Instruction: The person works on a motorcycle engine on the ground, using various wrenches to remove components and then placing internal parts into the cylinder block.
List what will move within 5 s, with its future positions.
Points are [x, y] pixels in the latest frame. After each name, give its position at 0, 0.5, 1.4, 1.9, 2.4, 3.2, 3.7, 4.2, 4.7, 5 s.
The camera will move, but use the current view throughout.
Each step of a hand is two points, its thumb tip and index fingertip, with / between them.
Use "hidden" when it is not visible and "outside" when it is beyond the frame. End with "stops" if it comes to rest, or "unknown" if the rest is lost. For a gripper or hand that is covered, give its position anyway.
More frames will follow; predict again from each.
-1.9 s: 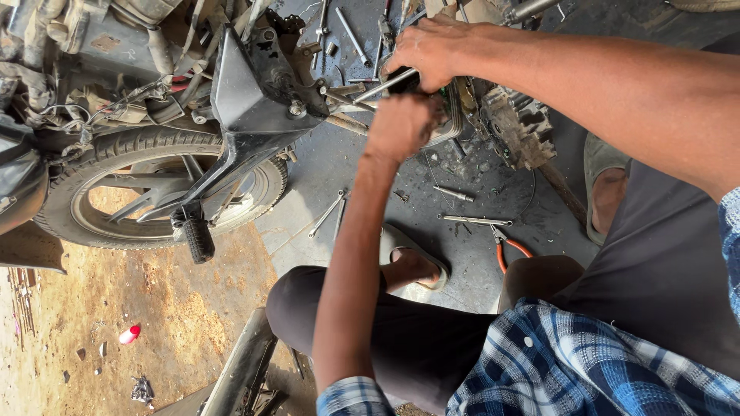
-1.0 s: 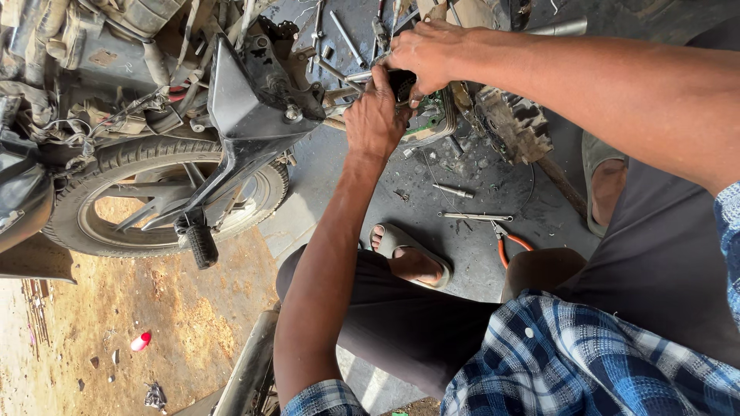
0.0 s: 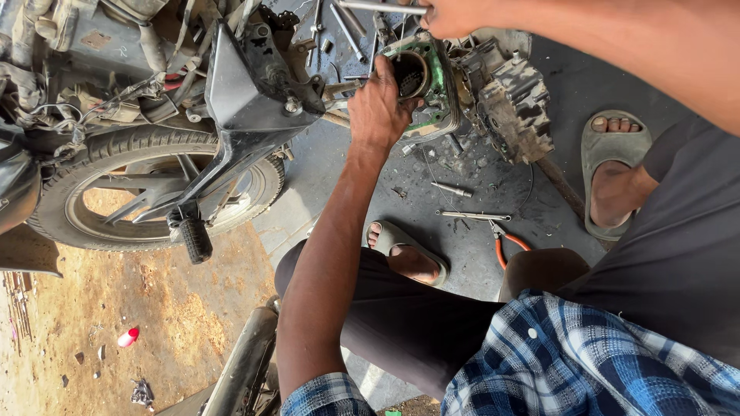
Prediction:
steel T-handle socket wrench: [407, 9] [427, 16] [464, 28] [469, 32] [479, 37] [487, 67] [481, 67] [488, 79] [477, 60] [484, 65]
left hand: [418, 101]/[383, 62] [414, 109]/[388, 45] [414, 110]/[396, 46] [411, 112]/[396, 45] [415, 109]/[398, 44] [416, 108]/[398, 46] [420, 108]/[402, 44] [418, 109]/[403, 44] [420, 113]/[402, 50] [408, 107]/[403, 53]
right hand: [440, 29]/[417, 15] [485, 15]/[469, 8] [499, 16]/[493, 22] [500, 21]/[488, 26] [506, 36]/[498, 27] [500, 64]/[500, 60] [506, 74]/[501, 66] [507, 74]/[505, 64] [500, 71]/[503, 59] [510, 68]/[507, 62]

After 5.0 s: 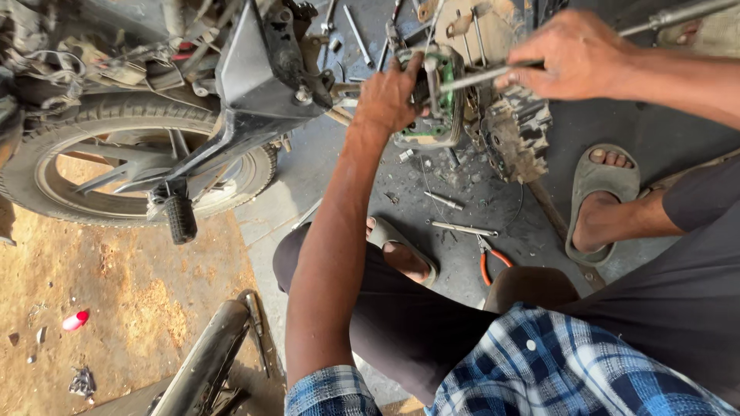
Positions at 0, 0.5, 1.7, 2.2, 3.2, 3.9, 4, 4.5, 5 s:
steel T-handle socket wrench: [495, 74] [488, 85] [480, 78] [476, 67] [512, 64] [516, 81] [541, 90] [524, 88] [514, 89]
left hand: [414, 108]/[414, 54] [417, 105]/[411, 39] [413, 109]/[409, 45] [411, 112]/[412, 50] [417, 109]/[406, 57] [413, 111]/[414, 45] stops
right hand: [520, 80]/[517, 73] [509, 79]/[507, 74] [502, 78]/[503, 73] [495, 80]/[499, 71] [548, 88]/[563, 93] [590, 91]/[612, 85] [596, 85]/[611, 83] [603, 98]/[607, 90] [600, 91]/[604, 87]

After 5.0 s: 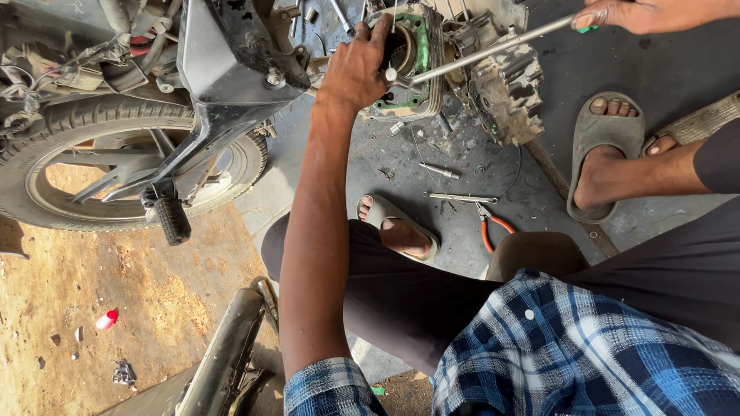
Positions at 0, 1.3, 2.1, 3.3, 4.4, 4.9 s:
steel T-handle socket wrench: [497, 49] [501, 45] [489, 64] outside [370, 77] [376, 75]
left hand: [379, 83]/[385, 13] [389, 84]/[386, 14] [393, 87]/[389, 24] [403, 86]/[385, 14] [406, 67]/[387, 7] [408, 75]/[388, 8]
right hand: [588, 42]/[593, 36] [594, 47]/[587, 42] [585, 55]/[587, 53] [508, 41]/[536, 31] [415, 88]/[417, 79] [426, 82]/[422, 79]

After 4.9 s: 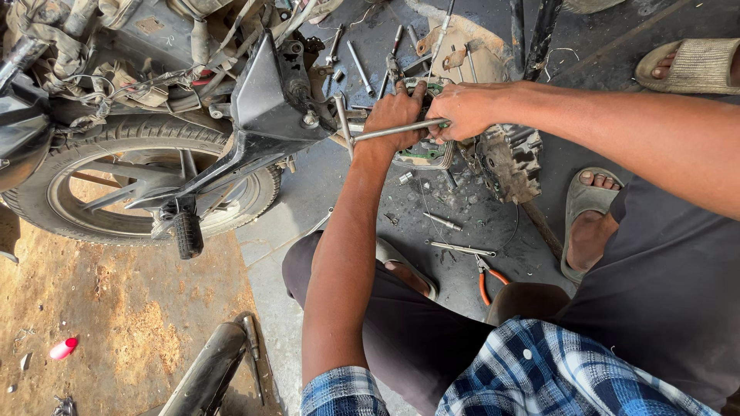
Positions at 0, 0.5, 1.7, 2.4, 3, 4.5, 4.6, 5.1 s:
right hand: [445, 140]/[441, 138] [447, 149]/[437, 138] [465, 128]/[447, 130] [462, 136]/[446, 139] [456, 149]/[445, 140] [454, 145]/[450, 138] [452, 143]/[450, 137] [441, 152]/[445, 142]

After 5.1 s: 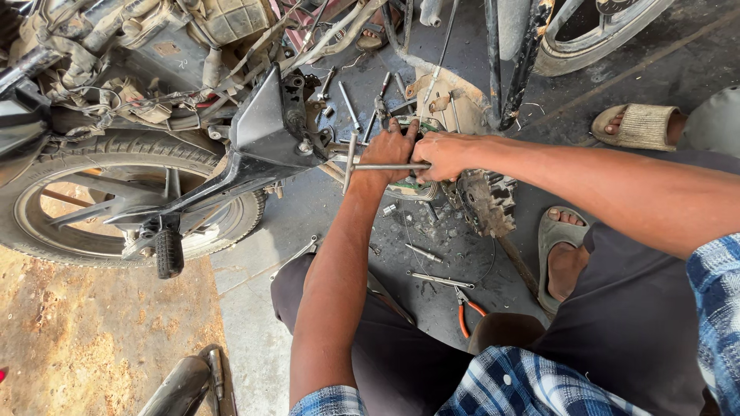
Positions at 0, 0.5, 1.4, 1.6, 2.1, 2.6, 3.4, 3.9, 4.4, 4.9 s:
steel T-handle socket wrench: [393, 166] [404, 98] [417, 111] [428, 126] [457, 123] [460, 118] [457, 126] [461, 128] hidden hidden
left hand: [420, 170]/[412, 118] [416, 171]/[409, 118] [413, 173]/[409, 115] [418, 173]/[413, 109] [419, 176]/[405, 118] [415, 176]/[400, 123] [410, 176]/[398, 122] [410, 177]/[400, 124] [409, 157]/[400, 117] [409, 163]/[404, 115]
right hand: [424, 184]/[427, 176] [421, 131]/[428, 128] [436, 135]/[440, 132] [438, 134]/[438, 128] [432, 128]/[433, 126] [440, 164]/[433, 160] [442, 176]/[421, 180] [445, 188]/[420, 191] [444, 172]/[426, 172] [441, 169]/[422, 176]

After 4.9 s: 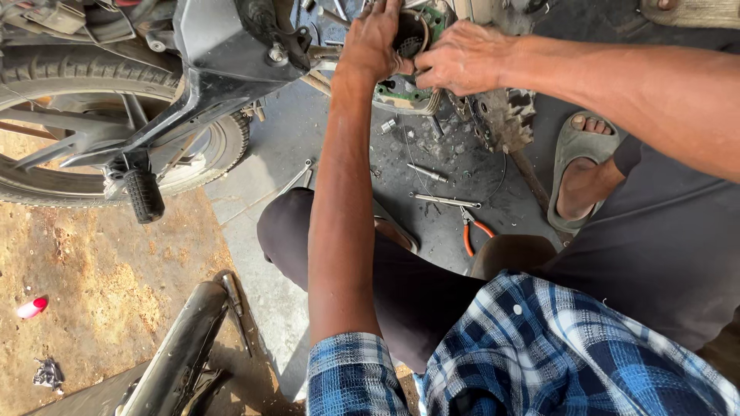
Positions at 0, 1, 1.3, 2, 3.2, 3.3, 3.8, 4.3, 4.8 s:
right hand: [446, 73]/[423, 85] [439, 80]/[429, 88] [454, 91]/[429, 88] [441, 77]/[434, 75] [445, 71]/[434, 68] [446, 65]/[431, 63] [454, 79]/[432, 75] [442, 86]/[425, 85] [441, 84]/[426, 89]

